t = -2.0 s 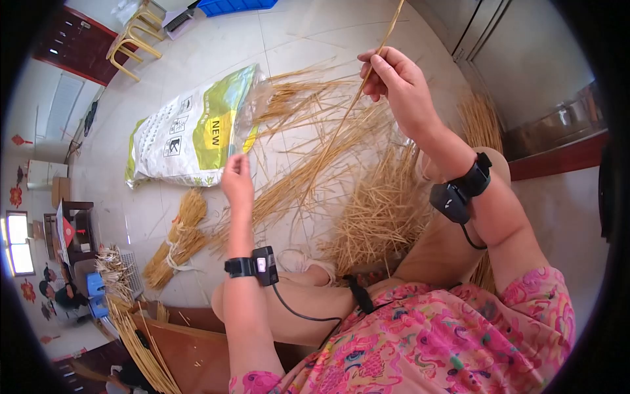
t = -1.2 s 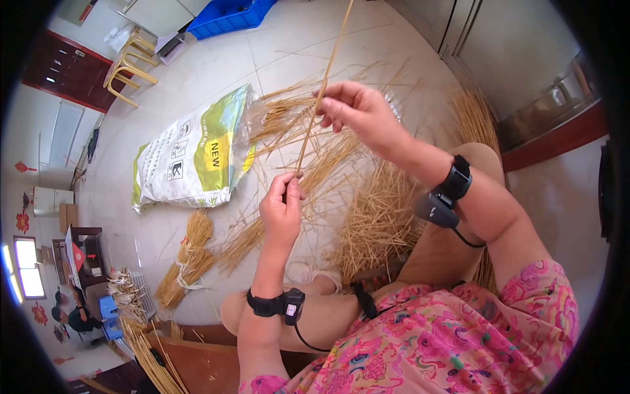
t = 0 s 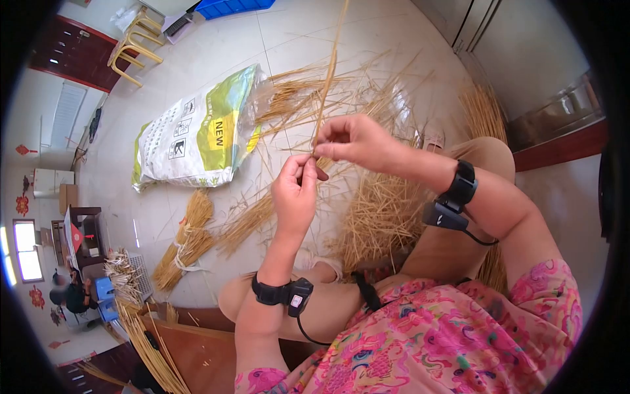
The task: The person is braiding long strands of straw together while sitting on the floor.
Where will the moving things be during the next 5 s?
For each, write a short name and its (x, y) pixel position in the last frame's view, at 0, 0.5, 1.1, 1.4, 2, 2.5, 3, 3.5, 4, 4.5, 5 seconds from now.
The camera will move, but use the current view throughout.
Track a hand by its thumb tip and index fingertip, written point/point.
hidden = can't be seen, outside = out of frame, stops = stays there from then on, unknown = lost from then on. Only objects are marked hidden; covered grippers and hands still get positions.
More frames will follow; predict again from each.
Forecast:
long golden straw stalk: (323, 102) (333, 113) (327, 115) (321, 113) (322, 112) (327, 111) (316, 112) (326, 111) (321, 112) stops

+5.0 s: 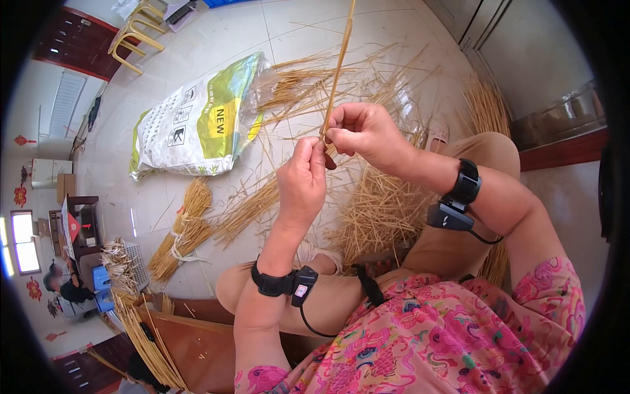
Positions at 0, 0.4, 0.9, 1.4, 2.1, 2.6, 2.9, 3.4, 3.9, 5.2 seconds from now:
long golden straw stalk: (332, 98) (337, 98) (341, 98) (337, 97) (342, 97) (334, 108) (321, 97) (248, 108) (317, 103) (251, 118)
short dry straw sheath: hidden hidden hidden hidden hidden (344, 88) (443, 16) hidden hidden hidden
left hand: (320, 144)/(324, 147) (321, 142)/(321, 140) (324, 143)/(333, 151) (322, 142)/(324, 147) (324, 145)/(334, 164) (320, 143)/(334, 157) (312, 140)/(320, 136) (255, 132)/(265, 128) (315, 140)/(327, 142) (253, 125)/(263, 120)
right hand: (330, 135)/(331, 134) (331, 132)/(334, 134) (334, 134)/(333, 133) (328, 133)/(333, 135) (335, 136)/(336, 136) (355, 77)/(354, 77) (409, 22)/(405, 23) (392, 163)/(387, 161) (325, 94)/(324, 93) (326, 200)/(329, 196)

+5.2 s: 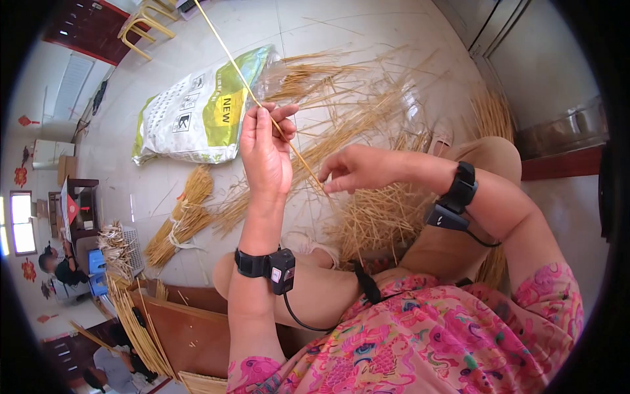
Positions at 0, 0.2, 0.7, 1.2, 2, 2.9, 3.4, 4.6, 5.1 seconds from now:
long golden straw stalk: (259, 103) (261, 99) (365, 76) (324, 96) (327, 98) (318, 104) (322, 101) (322, 100) (327, 100)
left hand: (260, 110)/(270, 106) (259, 107)/(268, 101) (350, 165)/(358, 167) (334, 142)/(337, 144) (335, 143)/(337, 149) (331, 154)/(337, 158) (332, 145)/(336, 147) (331, 145)/(343, 143) (338, 145)/(341, 151)
right hand: (327, 190)/(330, 187) (325, 191)/(332, 195) (367, 61)/(361, 74) (339, 125)/(336, 127) (338, 140)/(343, 140) (411, 40)/(408, 44) (339, 138)/(339, 136) stops

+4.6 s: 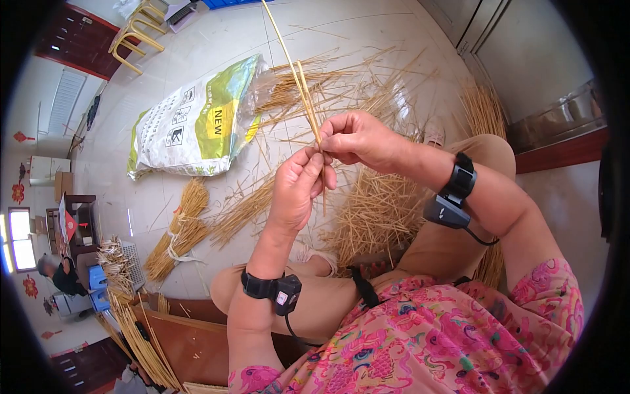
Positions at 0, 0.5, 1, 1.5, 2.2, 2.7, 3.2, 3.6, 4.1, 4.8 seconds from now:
long golden straw stalk: (307, 110) (312, 110) (285, 108) (376, 61) (367, 76) (344, 83) (316, 105) (307, 121) (337, 90) (213, 113)
left hand: (318, 155)/(330, 152) (325, 154)/(329, 160) (294, 147)/(305, 150) (324, 171)/(325, 177) (311, 148)/(302, 120) (290, 156)/(291, 149) (284, 147)/(284, 141) (288, 147)/(288, 140) (294, 155)/(288, 132) (227, 128)/(246, 126)
right hand: (323, 145)/(325, 147) (324, 145)/(328, 148) (382, 163)/(385, 159) (384, 18)/(379, 29) (325, 119)/(325, 126) (351, 70)/(344, 76) (353, 70)/(341, 71) (341, 89)/(326, 96) (356, 58)/(348, 71) (311, 184)/(307, 180)

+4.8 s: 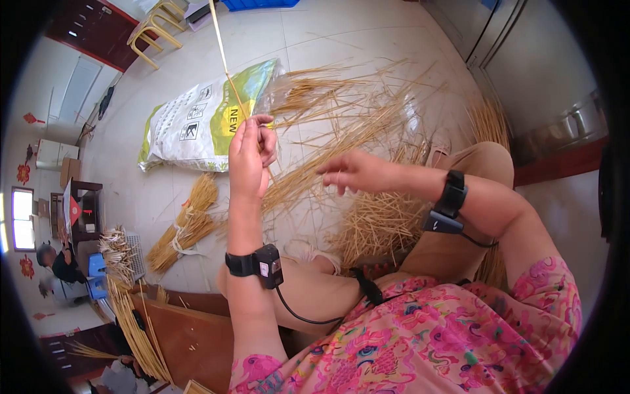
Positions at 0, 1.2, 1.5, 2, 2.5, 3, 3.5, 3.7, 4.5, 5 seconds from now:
long golden straw stalk: (240, 104) (539, 156) hidden hidden hidden hidden hidden hidden hidden hidden
long pale straw stalk with bent sheath: hidden hidden hidden hidden hidden hidden hidden hidden (314, 135) (233, 80)
left hand: (252, 119)/(270, 120) (259, 133)/(256, 131) (264, 138)/(259, 133) (288, 168)/(285, 164) (297, 201)/(296, 201) (301, 187)/(297, 182) (312, 184)/(310, 180) (305, 182)/(304, 181) (256, 168)/(255, 164) (245, 153)/(247, 149)
right hand: (325, 178)/(321, 176) (529, 270)/(530, 266) (512, 301)/(512, 299) (518, 260)/(520, 257) (387, 137)/(381, 126) (370, 132)/(371, 123) (370, 135)/(372, 123) (372, 133)/(373, 121) (381, 116)/(381, 104) (345, 120)/(346, 118)

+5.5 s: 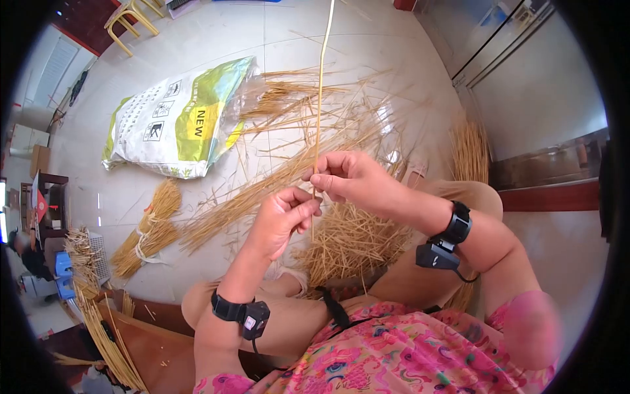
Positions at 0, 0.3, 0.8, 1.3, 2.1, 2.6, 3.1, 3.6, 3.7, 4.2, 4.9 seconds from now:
long pale straw stalk with bent sheath: (319, 113) (316, 119) (314, 128) (338, 107) (311, 124) (315, 135) stops
left hand: (315, 203)/(314, 204) (310, 202)/(317, 204) (306, 198)/(311, 198) (322, 225)/(319, 225) (299, 183)/(301, 185) (301, 184)/(301, 187) (302, 188)/(304, 193) stops
right hand: (313, 178)/(315, 186) (312, 162)/(313, 172) (308, 162)/(312, 174) (334, 114)/(331, 122) (308, 170)/(309, 173) (309, 177)/(308, 179) (310, 180)/(313, 182) (310, 178)/(311, 177) (311, 178)/(311, 179) (311, 180)/(312, 181) (314, 180)/(315, 183)

